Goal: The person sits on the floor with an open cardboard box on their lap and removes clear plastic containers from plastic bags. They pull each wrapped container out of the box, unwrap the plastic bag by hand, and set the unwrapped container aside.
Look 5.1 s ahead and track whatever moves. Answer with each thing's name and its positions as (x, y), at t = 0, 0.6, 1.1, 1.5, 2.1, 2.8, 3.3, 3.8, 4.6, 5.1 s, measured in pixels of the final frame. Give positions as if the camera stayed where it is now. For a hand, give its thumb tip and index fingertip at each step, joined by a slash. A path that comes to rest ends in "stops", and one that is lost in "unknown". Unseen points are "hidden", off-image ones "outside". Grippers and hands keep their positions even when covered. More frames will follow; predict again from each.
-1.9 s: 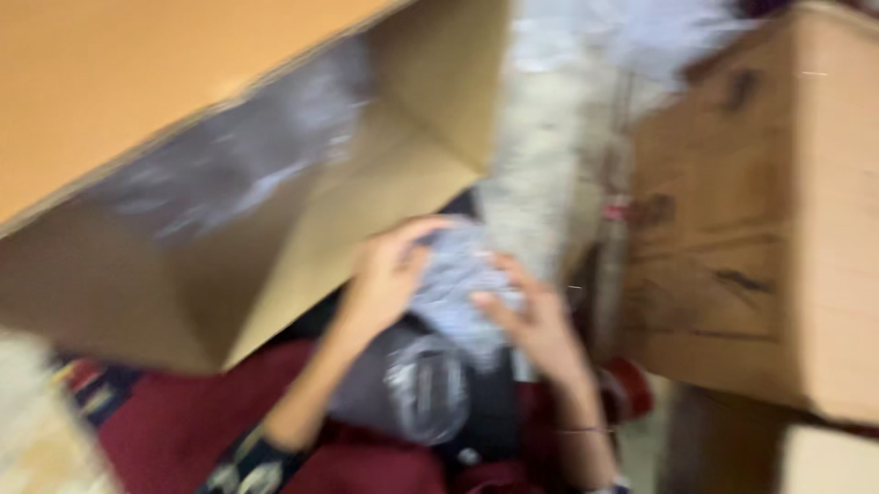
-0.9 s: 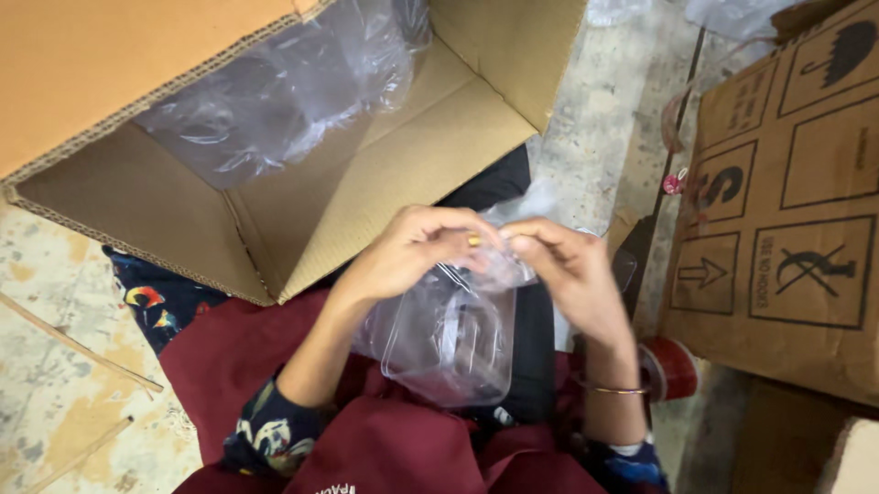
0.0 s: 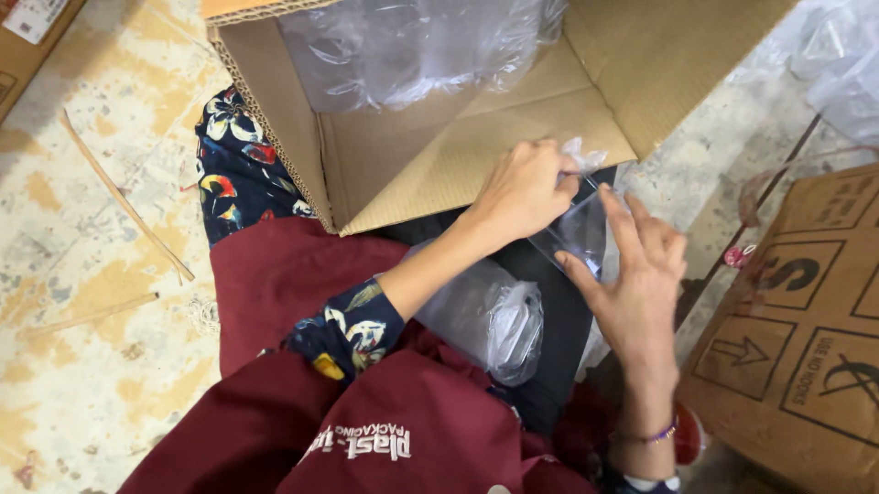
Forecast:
clear rectangular plastic container: (577, 233) (611, 255) (612, 262) (610, 266) (612, 273) (614, 280) (608, 275) (611, 279) (608, 291) (607, 288)
thin clear plastic bag: (577, 156) (620, 194) (614, 206) (624, 209) (621, 215) (609, 221) (598, 225) (596, 229) (599, 230) (592, 238)
clear plastic lid: hidden hidden (663, 252) (716, 249) (649, 270) (639, 277) (630, 271) (633, 271) (627, 285) (623, 281)
left hand: (578, 179)/(578, 168) (598, 266)/(630, 182) (607, 270)/(631, 190) (604, 268)/(628, 194) (602, 282)/(636, 200) (608, 286)/(634, 203) (602, 279)/(621, 217) (602, 283)/(604, 242) (598, 292)/(622, 234) (598, 290)/(612, 245)
right hand: (561, 256)/(615, 182) (625, 261)/(664, 202) (672, 231)/(696, 202) (736, 224)/(759, 201) (624, 293)/(674, 242) (635, 264)/(653, 213) (631, 237)/(627, 209) (633, 232)/(625, 206) (622, 248)/(629, 218) (620, 240)/(615, 213)

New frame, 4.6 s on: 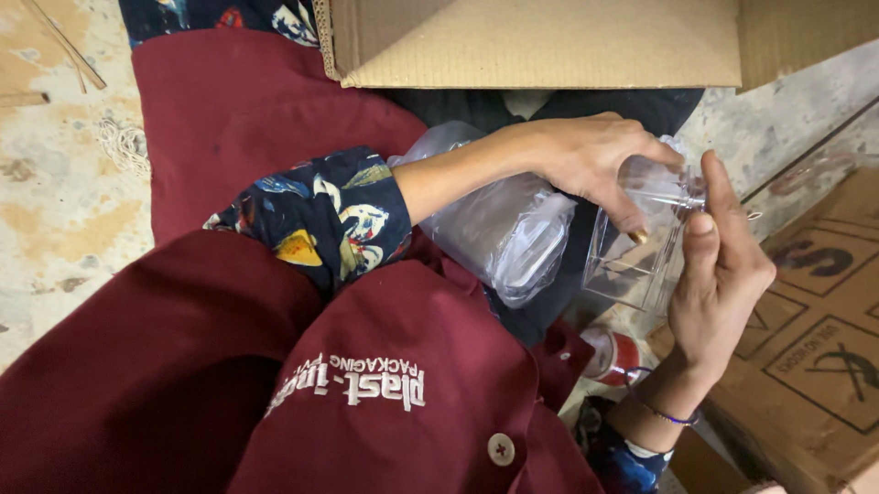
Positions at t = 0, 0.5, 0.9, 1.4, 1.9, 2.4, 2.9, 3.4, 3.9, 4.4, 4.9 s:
clear rectangular plastic container: (640, 240) (639, 236) (639, 233) (658, 189) (713, 189) (764, 197) (692, 163) (671, 151) (668, 152) (664, 159) (653, 165)
thin clear plastic bag: (657, 167) (642, 174) (639, 174) (665, 131) (676, 130) (667, 173) (660, 184) (668, 166) (668, 172) (660, 175) (648, 178)
clear plastic lid: (679, 247) (674, 240) (679, 235) (704, 199) (725, 227) (804, 235) (736, 189) (706, 174) (705, 174) (705, 179) (692, 181)
left hand: (628, 239)/(675, 178) (628, 236)/(657, 187) (634, 224)/(646, 192) (682, 181)/(722, 124) (677, 110)/(697, 96) (666, 168)/(680, 79) (640, 229)/(706, 89) (657, 196)/(658, 96) (658, 192)/(653, 105) (659, 194)/(647, 115) (649, 182)/(637, 115)
right hand: (701, 207)/(713, 167) (700, 195)/(697, 155) (693, 186)/(691, 151) (764, 156)/(795, 94) (629, 252)/(803, 227) (674, 210)/(843, 211) (711, 233)/(782, 157) (737, 166)/(763, 96) (744, 162)/(753, 91) (759, 157)/(751, 97) (736, 133)/(717, 89)

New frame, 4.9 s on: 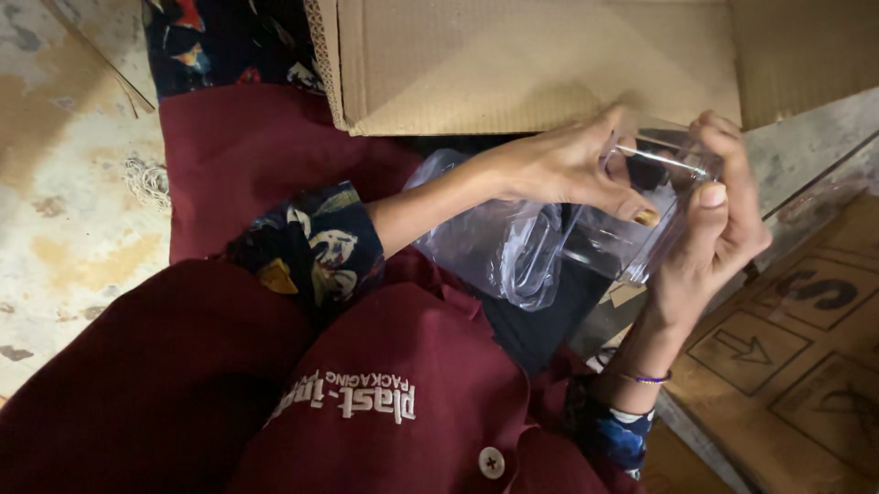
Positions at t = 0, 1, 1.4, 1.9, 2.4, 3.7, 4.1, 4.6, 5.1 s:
clear rectangular plastic container: (641, 203) (669, 220) (747, 312) (632, 296) (540, 284) (708, 270) (712, 253) (674, 265) (630, 237)
thin clear plastic bag: (639, 213) (617, 215) (632, 211) (643, 234) (625, 222) (695, 163) (690, 146) (694, 145) (707, 125)
left hand: (638, 219)/(629, 150) (597, 182)/(628, 154) (560, 174)/(575, 181) (695, 127)/(690, 137) (660, 144)/(653, 139) (654, 185)/(670, 186) (629, 139)/(652, 146) (588, 135)/(671, 106) (596, 181)/(720, 171)
right hand: (716, 179)/(700, 133) (705, 276)/(712, 199) (750, 350)/(761, 289) (670, 340)/(689, 270) (552, 320)/(583, 255) (747, 307)/(752, 214) (746, 283)/(734, 221) (718, 312)/(717, 232) (674, 265)/(690, 188)

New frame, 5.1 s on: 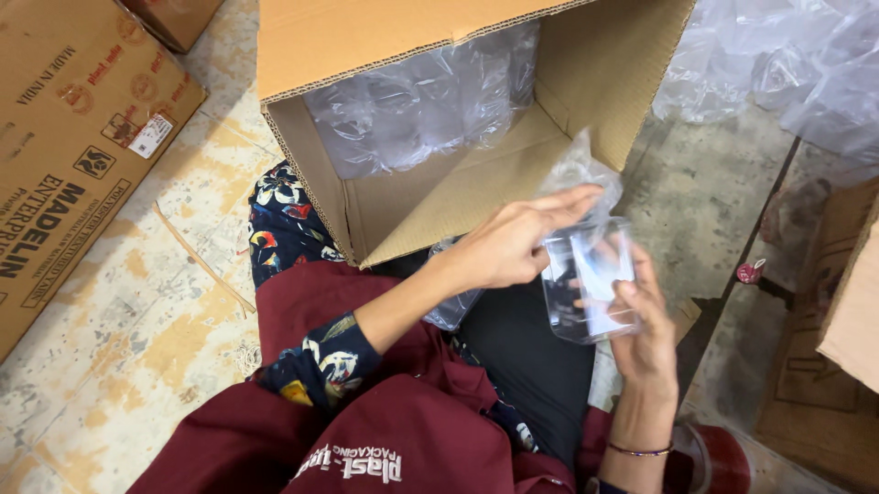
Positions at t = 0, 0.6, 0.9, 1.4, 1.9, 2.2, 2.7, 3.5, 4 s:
clear rectangular plastic container: (591, 281) (594, 269) (603, 248) (577, 109) hidden hidden hidden hidden hidden
thin clear plastic bag: (580, 185) (558, 211) (582, 208) (579, 97) hidden hidden hidden hidden hidden
clear container in plastic bag: (450, 295) (450, 295) (450, 295) (450, 295) (469, 279) (488, 272) (501, 222) hidden hidden
left hand: (534, 248)/(601, 204) (559, 294)/(636, 250) (547, 314)/(634, 260) (419, 188)/(500, 121) (461, 333)/(452, 260) (491, 313)/(474, 241) (501, 215)/(502, 161) (503, 273)/(512, 262) (556, 305)/(573, 289)
right hand: (626, 284)/(618, 232) (602, 289)/(612, 243) (582, 315)/(614, 238) (552, 180)/(636, 89) (507, 119)/(531, 77) (526, 236)/(535, 213) (539, 242)/(568, 172) (571, 117)/(573, 106) (711, 127)/(706, 124)

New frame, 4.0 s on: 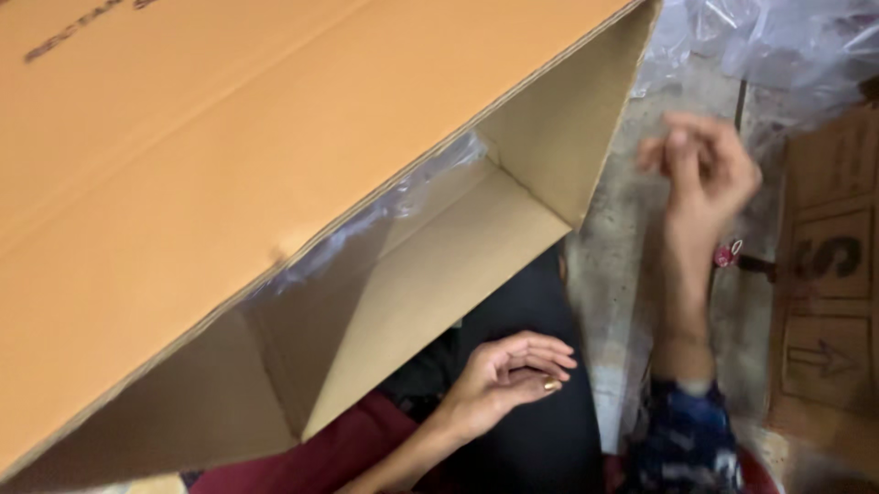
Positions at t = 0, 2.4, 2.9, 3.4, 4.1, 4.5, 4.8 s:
clear container in plastic bag: hidden hidden hidden (656, 112) (653, 320) (563, 313) (561, 342)
left hand: (552, 384)/(565, 356) (444, 322)/(473, 332) (503, 408)/(531, 363) (522, 394)/(553, 356) (599, 362)/(578, 272) (549, 342)/(489, 257) (498, 353)/(500, 256)

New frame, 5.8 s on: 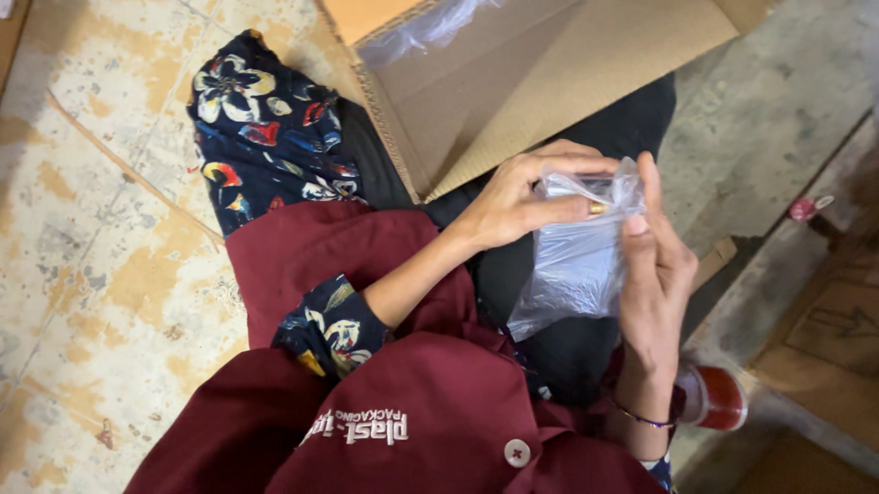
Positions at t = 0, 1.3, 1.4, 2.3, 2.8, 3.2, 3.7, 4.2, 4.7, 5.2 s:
clear container in plastic bag: (577, 247) (563, 252) (557, 256) (526, 268) (523, 278) (526, 273) (524, 241) (537, 240) (563, 241) (563, 258)
clear plastic lid: hidden hidden hidden hidden hidden hidden (675, 376) (631, 339) (591, 304) (594, 288)
left hand: (584, 213)/(610, 169) (562, 209)/(587, 179) (555, 210)/(578, 183) (559, 249)/(563, 170) (572, 263)/(581, 178) (561, 247)/(573, 173) (522, 180)/(551, 189) (508, 165)/(538, 180) (541, 200)/(567, 175) (573, 245)/(583, 211)
right hand: (636, 218)/(641, 172) (612, 211)/(610, 167) (608, 213)/(607, 173) (610, 278)/(606, 268) (575, 300)/(578, 274) (594, 308)/(601, 274) (743, 316)/(747, 308) (528, 314)/(594, 238) (586, 264)/(626, 213) (613, 249)/(627, 200)

